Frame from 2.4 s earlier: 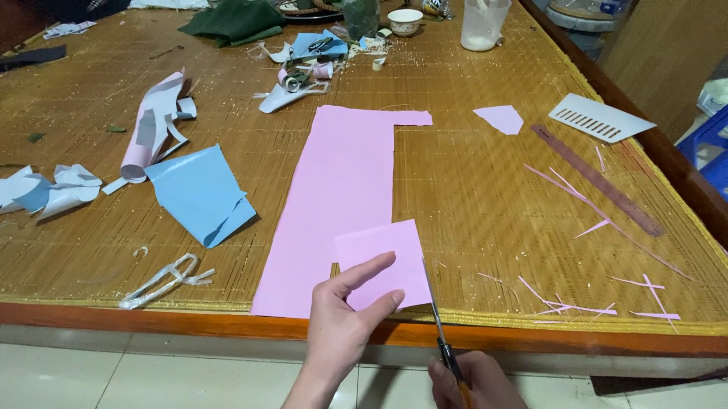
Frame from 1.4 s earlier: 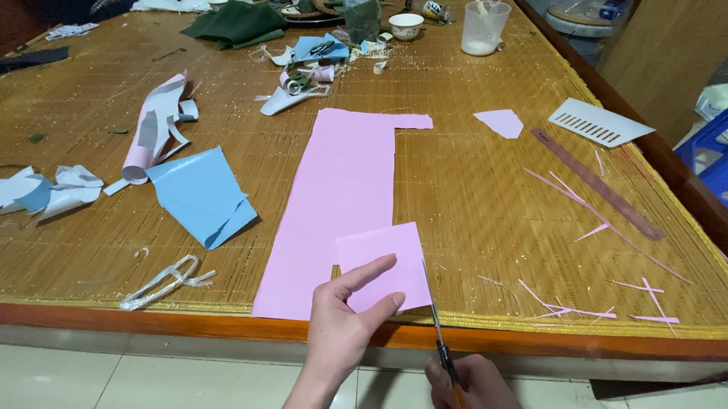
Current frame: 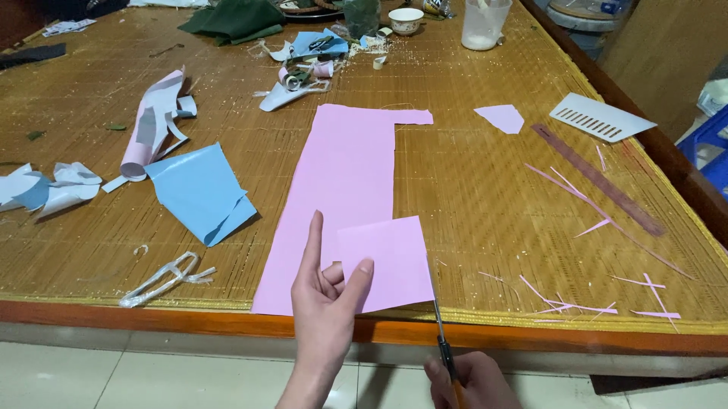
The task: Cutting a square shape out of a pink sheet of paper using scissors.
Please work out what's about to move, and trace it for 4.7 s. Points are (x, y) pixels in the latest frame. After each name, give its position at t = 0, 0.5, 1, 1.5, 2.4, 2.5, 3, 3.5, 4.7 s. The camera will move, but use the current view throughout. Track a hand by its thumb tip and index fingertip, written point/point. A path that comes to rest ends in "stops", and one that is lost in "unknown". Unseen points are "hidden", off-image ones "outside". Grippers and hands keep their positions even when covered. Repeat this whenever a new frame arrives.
left hand: (367, 265)/(316, 214) (384, 275)/(351, 226) (392, 279)/(358, 230) (390, 279)/(360, 232) (393, 280)/(373, 248) (393, 280)/(373, 249) (395, 282)/(377, 253) (398, 282)/(378, 255) (399, 285)/(384, 255)

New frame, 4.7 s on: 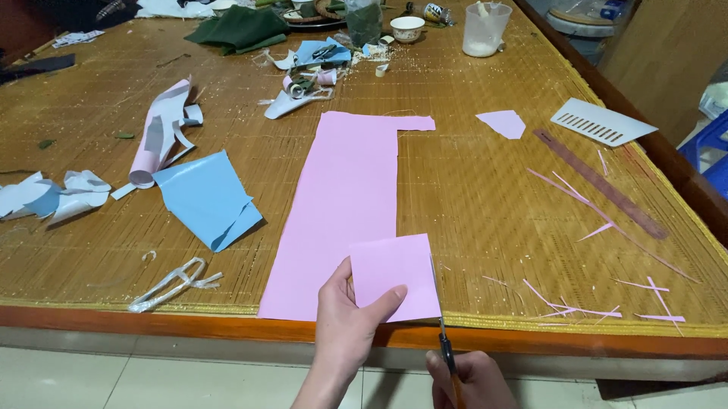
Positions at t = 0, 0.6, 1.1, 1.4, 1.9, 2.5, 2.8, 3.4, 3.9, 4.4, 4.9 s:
small pink paper square: (395, 278) (395, 278) (396, 279) (397, 280) (396, 282) (395, 283) (398, 285) (399, 286) (399, 287) (403, 290) (404, 291)
left hand: (404, 289)/(388, 259) (405, 289)/(389, 258) (405, 289)/(390, 259) (408, 291)/(392, 261) (403, 286)/(381, 247) (401, 286)/(377, 246) (404, 288)/(380, 247) (406, 288)/(383, 249) (405, 290)/(383, 249) (410, 294)/(387, 251) (411, 294)/(389, 252)

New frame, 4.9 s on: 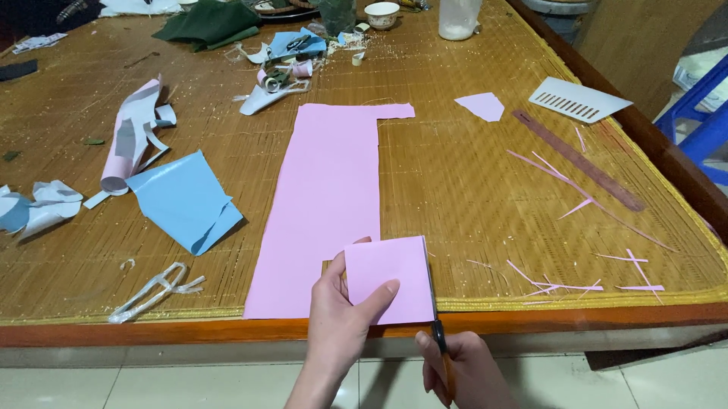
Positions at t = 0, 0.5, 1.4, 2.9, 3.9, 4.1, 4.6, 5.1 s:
small pink paper square: (389, 281) (389, 282) (396, 280) (419, 302) (364, 258) (365, 258) stops
scissors with orange and black handles: (438, 328) (438, 328) (443, 320) (538, 289) (434, 336) stops
left hand: (396, 283)/(373, 243) (396, 284)/(373, 243) (403, 283)/(381, 243) (419, 318)/(414, 295) (379, 270)/(356, 255) stops
right hand: (417, 334)/(430, 388) (416, 333)/(429, 388) (425, 324)/(435, 382) (478, 296)/(468, 306) (422, 353)/(431, 393) (424, 353)/(430, 392) (418, 349)/(429, 401) (419, 348)/(430, 401)

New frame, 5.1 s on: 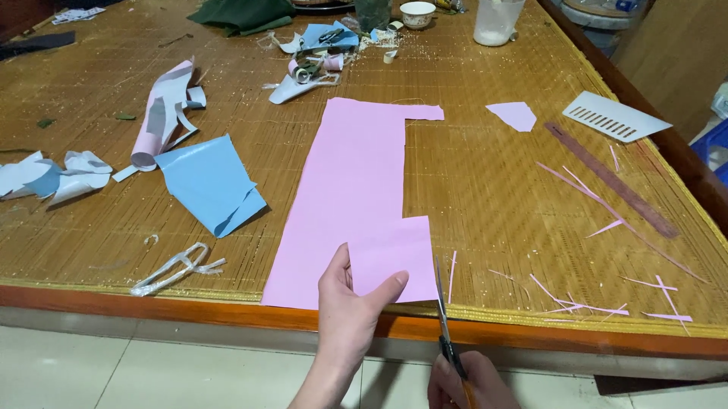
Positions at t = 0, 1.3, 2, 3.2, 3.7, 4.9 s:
left hand: (406, 274)/(384, 254) (406, 275)/(383, 256) (405, 276)/(384, 255) (384, 257)/(379, 250) (378, 255)/(376, 239) (377, 252)/(374, 238)

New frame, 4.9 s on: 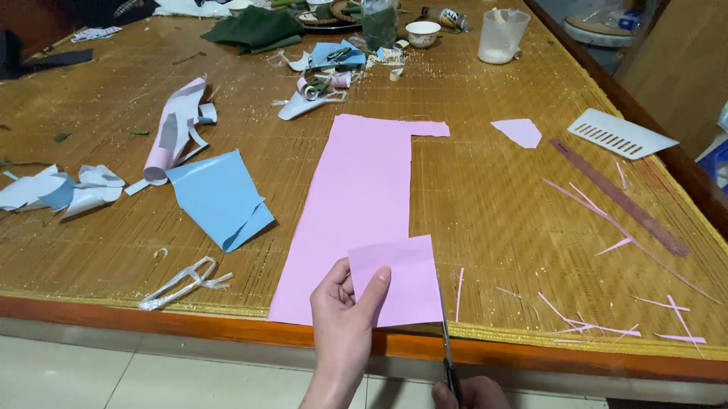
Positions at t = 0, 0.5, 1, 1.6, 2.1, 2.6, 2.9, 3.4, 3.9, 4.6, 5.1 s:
left hand: (385, 271)/(381, 256) (383, 272)/(380, 257) (391, 274)/(382, 262) (407, 282)/(384, 265) (411, 286)/(387, 267) (412, 287)/(389, 271) (412, 289)/(392, 269) stops

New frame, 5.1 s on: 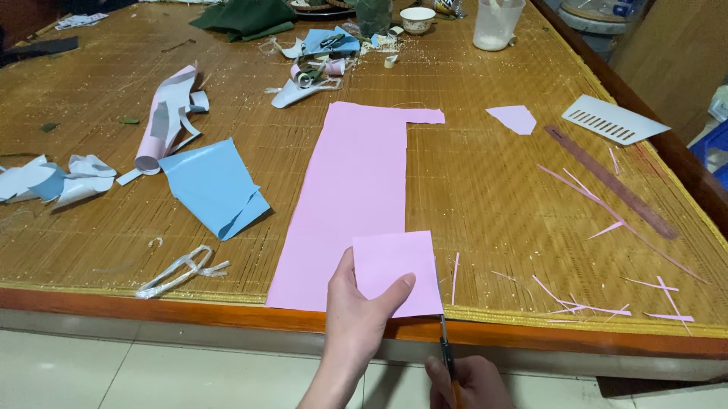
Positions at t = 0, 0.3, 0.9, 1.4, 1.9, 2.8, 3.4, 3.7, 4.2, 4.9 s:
small pink paper square: (397, 274) (397, 273) (399, 277) (405, 278) (408, 278) (413, 283) (415, 285) (418, 287) (423, 286) (450, 290)
scissors with orange and black handles: (446, 345) (445, 344) (446, 344) (448, 343) (450, 341) (453, 340) (453, 341) (455, 341) (458, 340) (484, 341)
left hand: (412, 275)/(392, 253) (412, 276)/(391, 250) (415, 278)/(395, 260) (421, 277)/(401, 255) (424, 282)/(401, 256) (427, 286)/(408, 261) (431, 289)/(413, 262) (433, 289)/(414, 261) (439, 289)/(419, 263) (469, 295)/(449, 261)
right hand: (423, 358)/(437, 407) (424, 358)/(439, 407) (423, 354)/(437, 404) (427, 350)/(438, 405) (428, 352)/(441, 406) (431, 347)/(439, 403) (434, 345)/(440, 402) (435, 345)/(441, 401) (438, 342)/(444, 399) (463, 340)/(467, 399)

